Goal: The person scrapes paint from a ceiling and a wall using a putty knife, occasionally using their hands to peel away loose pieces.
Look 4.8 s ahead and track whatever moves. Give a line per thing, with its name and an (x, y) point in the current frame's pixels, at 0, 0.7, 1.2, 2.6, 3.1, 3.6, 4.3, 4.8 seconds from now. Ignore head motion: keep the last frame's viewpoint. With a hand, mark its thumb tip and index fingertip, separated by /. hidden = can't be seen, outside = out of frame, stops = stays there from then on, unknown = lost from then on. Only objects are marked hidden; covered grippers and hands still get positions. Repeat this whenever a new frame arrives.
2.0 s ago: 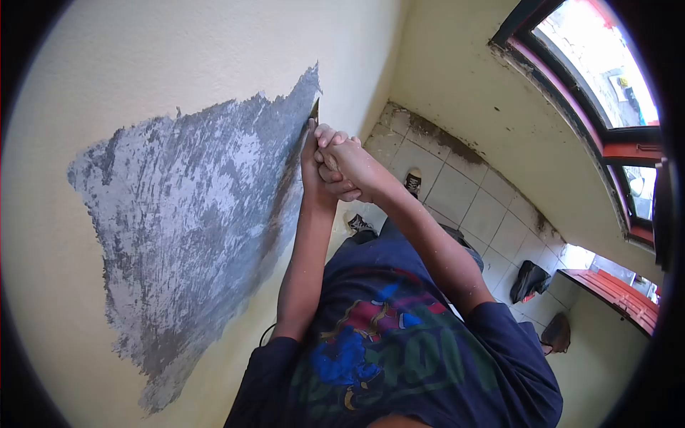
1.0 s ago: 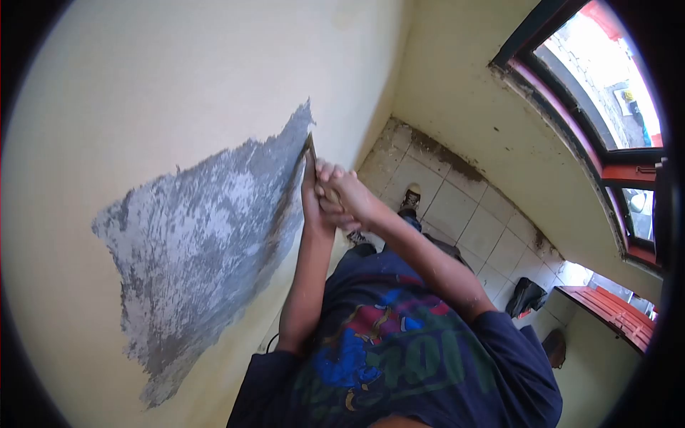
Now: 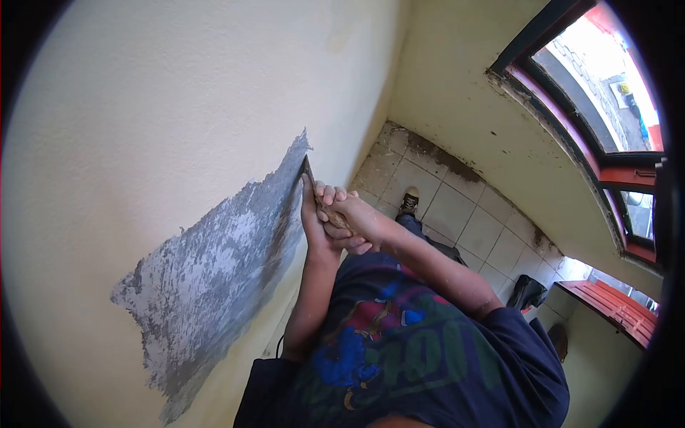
putty knife with wooden handle: (315, 188) (319, 190) (318, 188) (327, 179) (325, 187) (321, 186) (328, 194) (317, 195)
left hand: (299, 183)/(320, 201) (294, 177)/(323, 193) (299, 181)/(327, 194) (310, 170)/(333, 182) (308, 180)/(330, 191) (310, 184)/(325, 197) (316, 184)/(344, 199) (305, 184)/(329, 191)
right hand: (328, 197)/(327, 208) (335, 196)/(335, 206) (335, 199)/(335, 211) (341, 187)/(338, 195) (341, 195)/(338, 203) (341, 200)/(334, 204) (350, 191)/(350, 216) (331, 199)/(328, 215)

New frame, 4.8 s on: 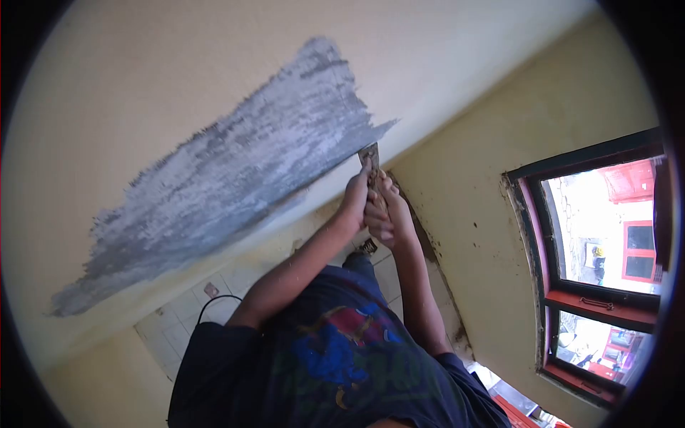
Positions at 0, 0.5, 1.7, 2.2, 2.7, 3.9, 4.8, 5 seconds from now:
putty knife with wooden handle: (372, 171) (332, 187) (340, 184) (357, 177) (363, 185) (375, 168) (378, 165) (375, 188)
left hand: (368, 158)/(380, 175) (325, 181)/(331, 199) (344, 187)/(347, 197) (354, 183)/(352, 187) (359, 176)/(367, 191) (360, 160)/(373, 178) (370, 159)/(378, 177) (368, 181)/(379, 197)
right hand: (383, 180)/(374, 190) (338, 210)/(322, 204) (350, 219)/(344, 213) (371, 203)/(351, 195) (370, 196)/(360, 206) (381, 183)/(375, 204) (381, 178)/(372, 196) (381, 198)/(376, 219)

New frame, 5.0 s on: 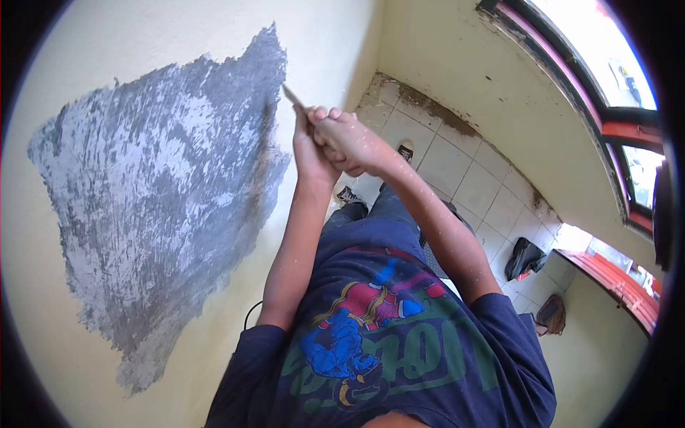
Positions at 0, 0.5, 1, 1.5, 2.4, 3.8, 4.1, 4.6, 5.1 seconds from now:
putty knife with wooden handle: (301, 108) (283, 86) (288, 78) (304, 78) (310, 103) (301, 95) (302, 89) (309, 94) (310, 93)
left hand: (294, 106)/(313, 114) (279, 92)/(290, 101) (283, 86)/(296, 96) (298, 79)/(316, 90) (307, 105)/(324, 115) (291, 104)/(322, 100) (291, 94)/(322, 95) (299, 99)/(328, 98) (300, 101)/(331, 97)
right hand: (312, 114)/(326, 139) (297, 127)/(292, 113) (297, 92)/(306, 108) (318, 90)/(327, 117) (320, 116)/(321, 135) (317, 107)/(317, 105) (317, 105)/(320, 105) (324, 106)/(323, 107) (324, 105)/(324, 104)

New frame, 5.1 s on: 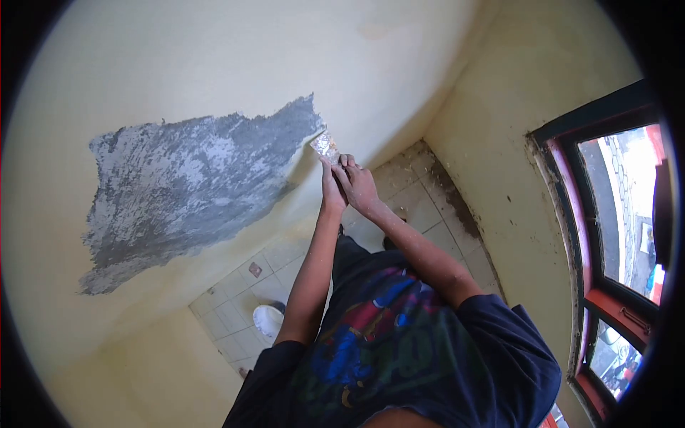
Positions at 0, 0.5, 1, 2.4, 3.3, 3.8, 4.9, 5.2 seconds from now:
putty knife with wooden handle: (329, 153) (327, 142) (326, 117) (323, 151) (326, 149) (326, 153) (402, 146) (379, 148)
left hand: (317, 157)/(344, 165) (313, 143)/(340, 154) (308, 120)/(343, 134) (311, 151)/(340, 161) (313, 150)/(341, 158) (312, 157)/(341, 166) (348, 206)/(346, 202) (353, 206)/(351, 203)
right hand: (334, 169)/(336, 166) (331, 159)/(336, 152) (334, 139)/(328, 134) (330, 166)/(331, 160) (333, 164)/(335, 158) (333, 172)/(340, 163) (407, 154)/(410, 153) (381, 158)/(387, 154)

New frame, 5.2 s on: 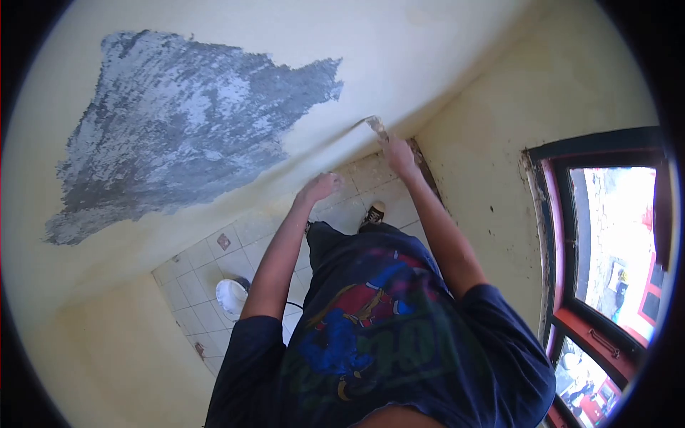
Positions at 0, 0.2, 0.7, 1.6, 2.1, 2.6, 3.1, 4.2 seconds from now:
putty knife with wooden handle: (381, 133) (350, 140) (331, 101) (333, 98) (332, 111) (330, 92) (333, 96) (330, 78)
left hand: (343, 187)/(340, 183) (345, 148)/(359, 153) (333, 105)/(360, 114) (341, 99)/(360, 119) (339, 107)/(356, 125) (337, 95)/(352, 116) (341, 94)/(353, 118) (342, 75)/(353, 101)
right hand: (381, 143)/(387, 141) (362, 152)/(368, 132) (340, 127)/(346, 99) (344, 131)/(352, 99) (338, 140)/(346, 109) (336, 129)/(347, 98) (339, 129)/(349, 96) (338, 117)/(348, 81)

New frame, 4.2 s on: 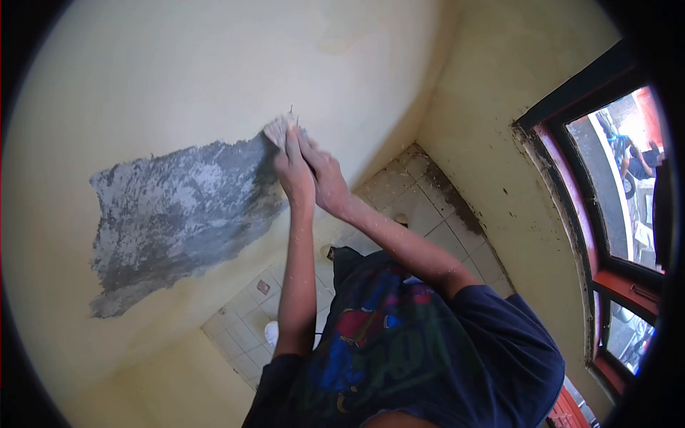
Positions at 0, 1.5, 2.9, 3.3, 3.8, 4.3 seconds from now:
putty knife with wooden handle: (283, 136) (304, 161) (303, 166) (306, 164) (310, 161) (290, 171)
left hand: (289, 131)/(311, 147) (297, 167)/(321, 162) (299, 173)/(320, 167) (300, 173)/(324, 165) (302, 169)/(323, 156) (279, 178)/(304, 166)
right hand: (302, 167)/(299, 132) (315, 183)/(312, 159) (319, 184)/(313, 162) (320, 184)/(314, 162) (322, 179)/(316, 160) (301, 187)/(295, 167)

